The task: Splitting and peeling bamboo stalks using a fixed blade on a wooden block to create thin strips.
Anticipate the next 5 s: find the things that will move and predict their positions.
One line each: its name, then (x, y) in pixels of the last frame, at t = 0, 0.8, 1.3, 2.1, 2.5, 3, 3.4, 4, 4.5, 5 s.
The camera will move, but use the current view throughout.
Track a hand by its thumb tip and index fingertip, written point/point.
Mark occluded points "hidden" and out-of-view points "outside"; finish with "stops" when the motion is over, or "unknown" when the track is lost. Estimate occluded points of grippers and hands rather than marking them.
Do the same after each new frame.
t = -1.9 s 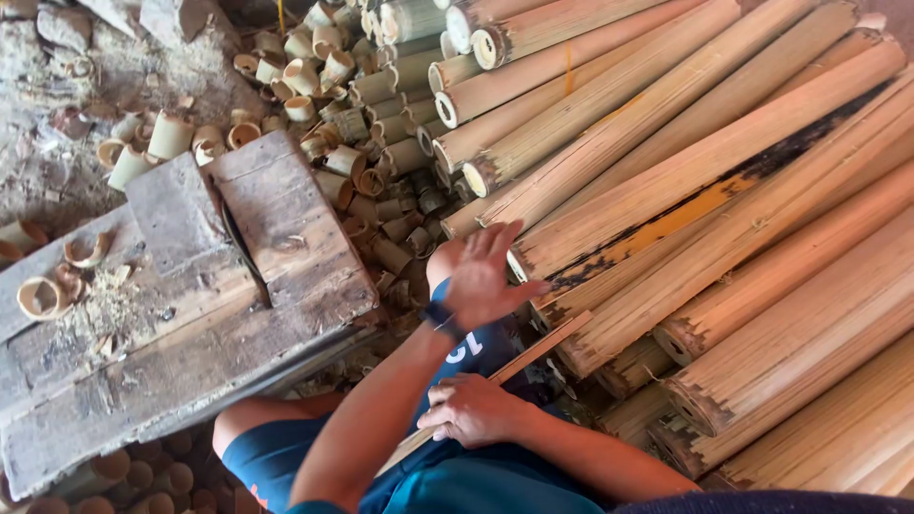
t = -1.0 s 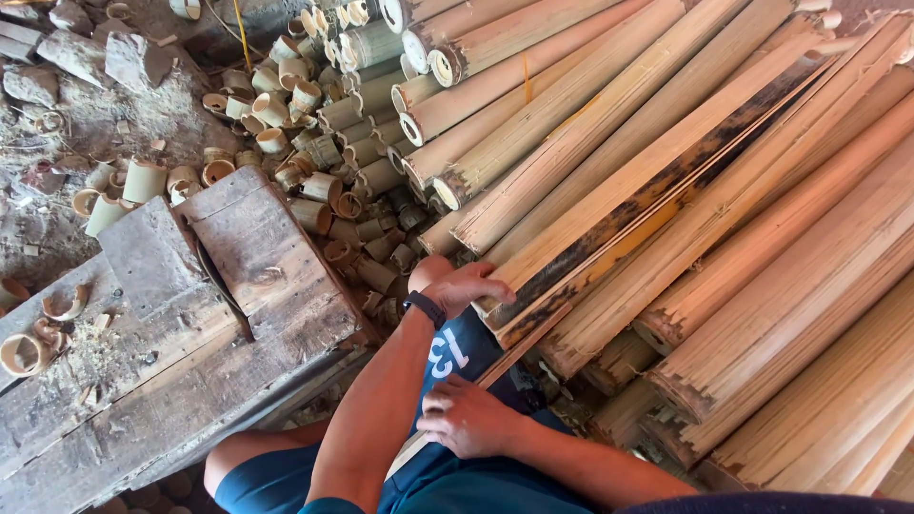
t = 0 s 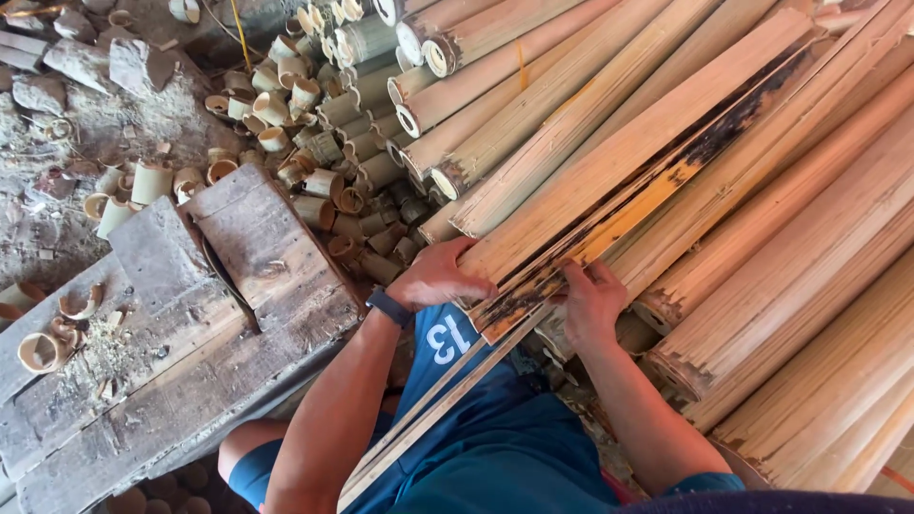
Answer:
orange bamboo slat with black spots: (636, 147) (630, 173) (586, 142) (558, 150) (536, 150) (514, 156) (307, 178) (571, 155) (558, 156) (512, 165)
heavily blackened bamboo slat: (650, 168) (651, 195) (692, 212) (592, 186) (601, 162) (562, 159) (562, 159) (611, 152) (581, 153) (557, 200)
yellow bamboo slat with black patches: (657, 193) (667, 209) (739, 219) (641, 185) (639, 177) (600, 175) (600, 175) (623, 180) (632, 171) (730, 217)
pale bamboo slat with dark specks: hidden hidden hidden hidden hidden (549, 136) (658, 182) (640, 157) (654, 164) (744, 236)
left hand: (492, 291)/(483, 245) (523, 325)/(529, 300) (455, 276)/(473, 264) (487, 321)/(514, 302) (490, 285)/(495, 287) (453, 262)/(448, 250) (349, 230)/(355, 231) (541, 242)/(532, 227) (524, 229)/(520, 229) (478, 240)/(472, 222)
right hand: (566, 259)/(563, 261) (592, 244)/(596, 252) (671, 268)/(670, 254) (582, 243)/(597, 227) (583, 227)/(646, 210) (508, 179)/(508, 179) (620, 193)/(618, 190) (594, 209)/(608, 212) (621, 199)/(620, 195) (759, 202)/(765, 187)

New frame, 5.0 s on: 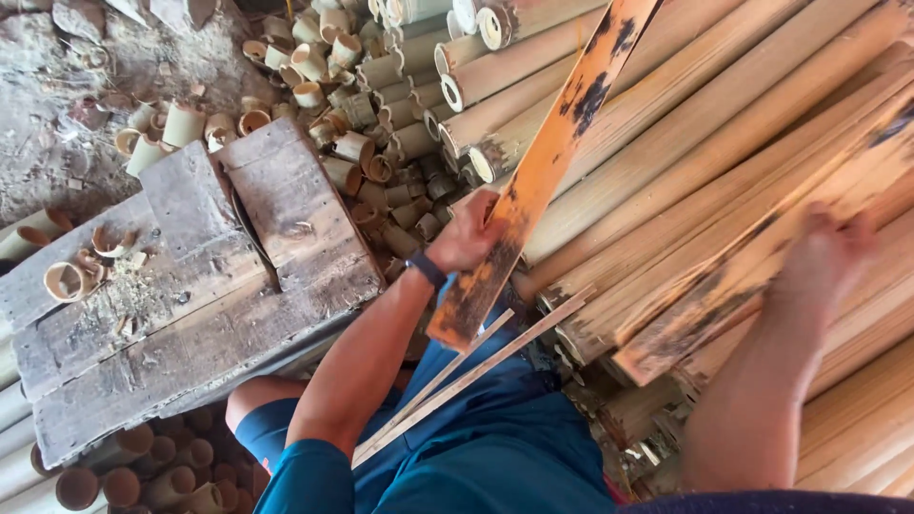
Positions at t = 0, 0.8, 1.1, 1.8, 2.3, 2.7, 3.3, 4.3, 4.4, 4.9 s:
orange bamboo slat with black spots: (550, 150) (546, 222) (477, 248) (431, 187) (410, 181) (406, 177) (423, 176) (448, 187) (446, 209) (447, 236)
heavily blackened bamboo slat: (587, 191) (540, 249) stops
pale bamboo slat with dark specks: (785, 250) (562, 256) stops
left hand: (504, 223)/(500, 205) (441, 321)/(440, 293) (397, 299)/(401, 284) (353, 228)/(359, 218) (344, 225)/(347, 214) (345, 220)/(351, 214) (360, 219)/(360, 205) (340, 281)/(294, 263) (335, 306)/(312, 294) (340, 357)/(331, 319)
right hand: (810, 216)/(820, 201) (511, 250)/(511, 238) (503, 239)/(506, 226) (432, 189)/(441, 184) (429, 173)/(429, 170) (427, 170)/(431, 166) (420, 188)/(450, 174) (470, 198)/(485, 179) (481, 210)/(493, 194) (484, 239)/(512, 215)

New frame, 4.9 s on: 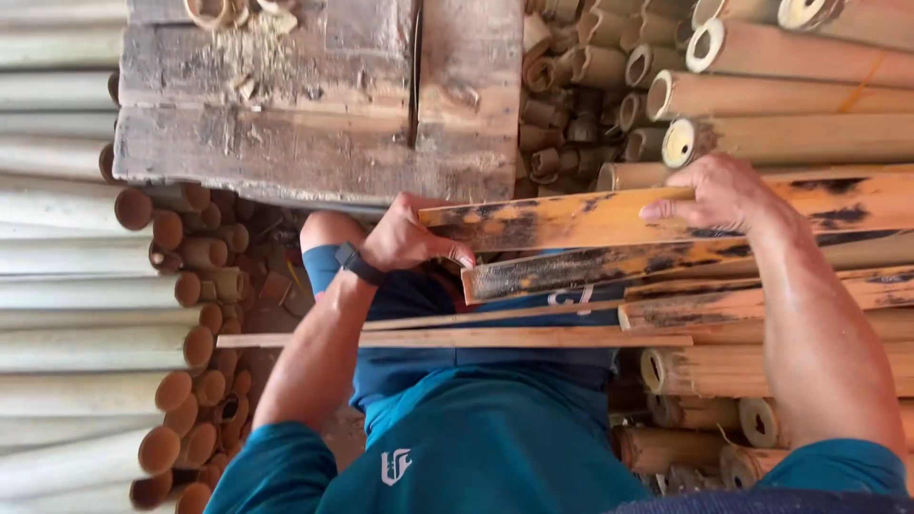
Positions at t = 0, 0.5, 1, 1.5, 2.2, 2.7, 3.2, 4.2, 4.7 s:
orange bamboo slat with black spots: (671, 214) (672, 178) (691, 127) stops
heavily blackened bamboo slat: (678, 260) (678, 260) (698, 241) (673, 150) (666, 119) (659, 120) (663, 112) (693, 156) (705, 144)
left hand: (470, 255)/(474, 209) (429, 219)/(436, 204) (514, 302)/(500, 259) (535, 147)/(527, 108) (524, 106)/(517, 98) (522, 103)/(519, 90) (521, 109)/(525, 81) (524, 161)/(494, 160) (489, 189)/(478, 196)
right hand: (647, 220)/(685, 213) (654, 188)/(674, 171) (631, 150)/(657, 113) (681, 154)/(688, 145) (633, 116)/(641, 116) (633, 111)/(650, 111) (625, 109)/(660, 107) (669, 164)/(688, 144) (658, 158)/(693, 139)

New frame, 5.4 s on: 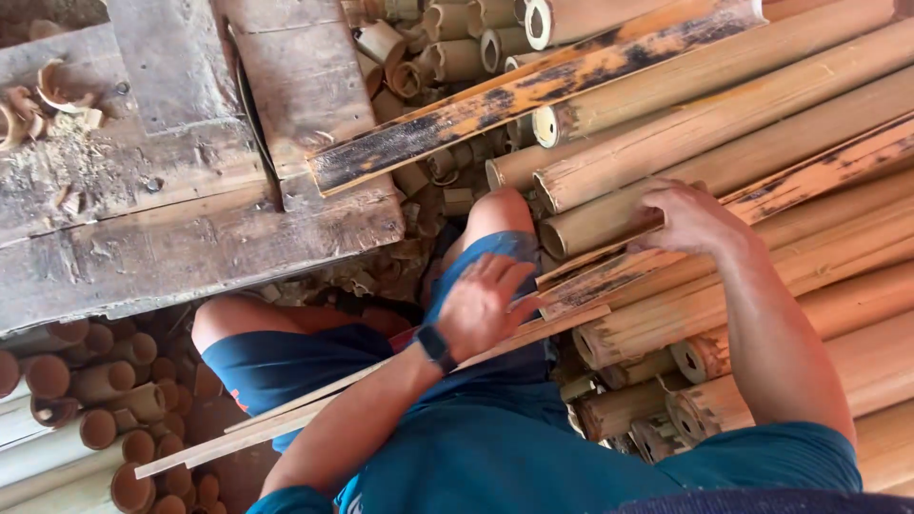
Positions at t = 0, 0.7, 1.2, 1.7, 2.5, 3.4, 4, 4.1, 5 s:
yellow bamboo slat with black patches: (728, 207) (696, 217) (599, 264) (525, 171) (486, 99) (489, 94) (488, 96) (488, 96) (476, 88)
pale bamboo slat with dark specks: (743, 217) (702, 229) (608, 274) (410, 346) stops
left hand: (540, 302)/(531, 267) (501, 271)/(503, 234) (426, 345)/(418, 284) (435, 198)/(429, 151) (373, 131)/(371, 125) (377, 136)/(372, 130) (390, 144)/(379, 115) (388, 143)/(379, 114) (382, 130)/(368, 99)
right hand: (635, 256)/(640, 221) (621, 232)/(624, 213) (570, 260)/(570, 241) (508, 175)/(499, 166) (483, 100)/(480, 92) (472, 107)/(482, 95) (474, 117)/(482, 99) (473, 119)/(488, 91) (469, 103)/(483, 79)

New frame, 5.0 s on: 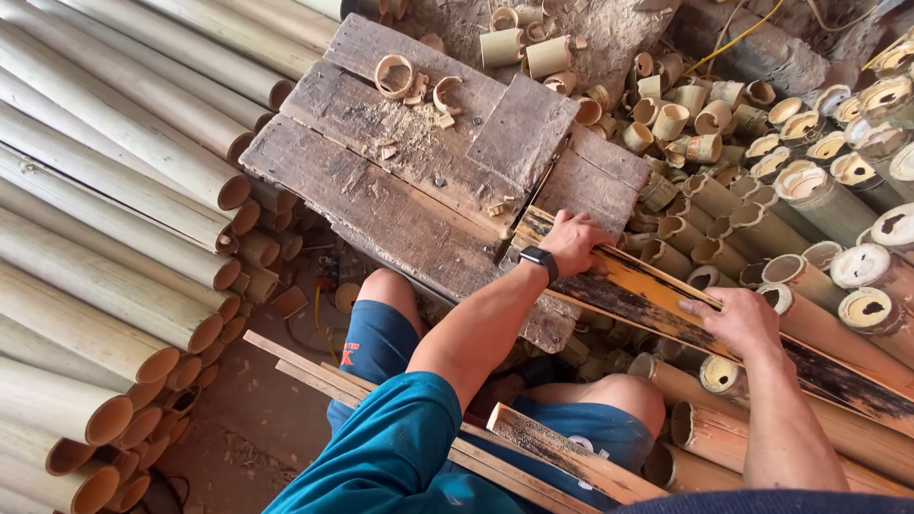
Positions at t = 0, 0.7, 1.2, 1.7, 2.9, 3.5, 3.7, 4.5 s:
yellow bamboo slat with black patches: (707, 307) (636, 277) (603, 251) (706, 330) stops
pale bamboo slat with dark specks: (578, 454) (578, 454) (583, 452) (588, 451) (723, 350) (710, 320) (711, 317) (725, 326)
left hand: (605, 269)/(613, 243) (614, 302)/(629, 258) (625, 285)/(643, 264) (570, 452)/(539, 438) (614, 273)/(610, 267) (605, 262)/(601, 255) (606, 260)/(602, 255) (601, 260)/(612, 254)
right hand: (680, 306)/(700, 298) (677, 271)/(695, 268) (597, 261)/(609, 249) (633, 450)/(631, 448) (694, 329)/(704, 325) (686, 306)/(695, 307) (688, 304)/(698, 303) (676, 305)/(695, 318)

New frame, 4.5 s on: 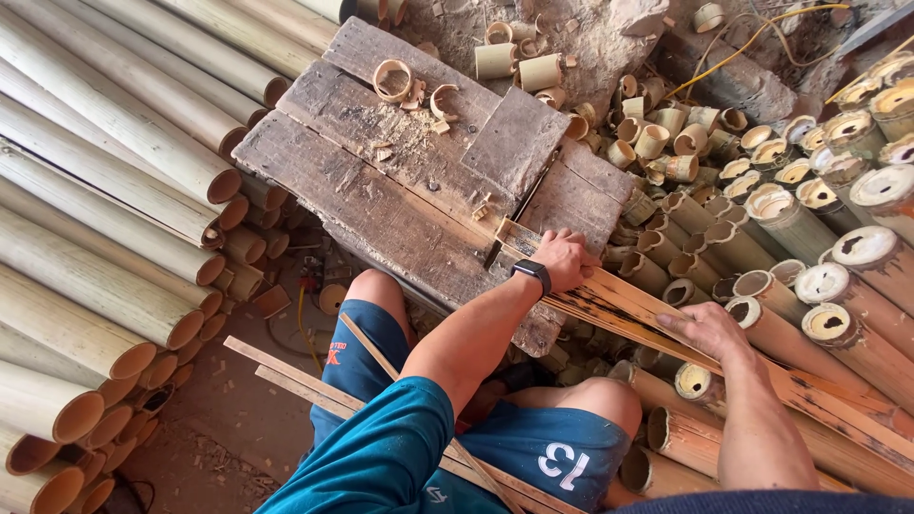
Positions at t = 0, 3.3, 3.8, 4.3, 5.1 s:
pale bamboo slat with dark specks: (707, 340) hidden (407, 253) (403, 272) (520, 350)
bunch of thin bamboo strips: (457, 460) (457, 460) (457, 460) (457, 460) (435, 421)
left hand: (589, 273)/(599, 267) (601, 340)/(614, 247) (349, 216)/(361, 176) (355, 239)/(348, 220) (372, 256)/(366, 246)

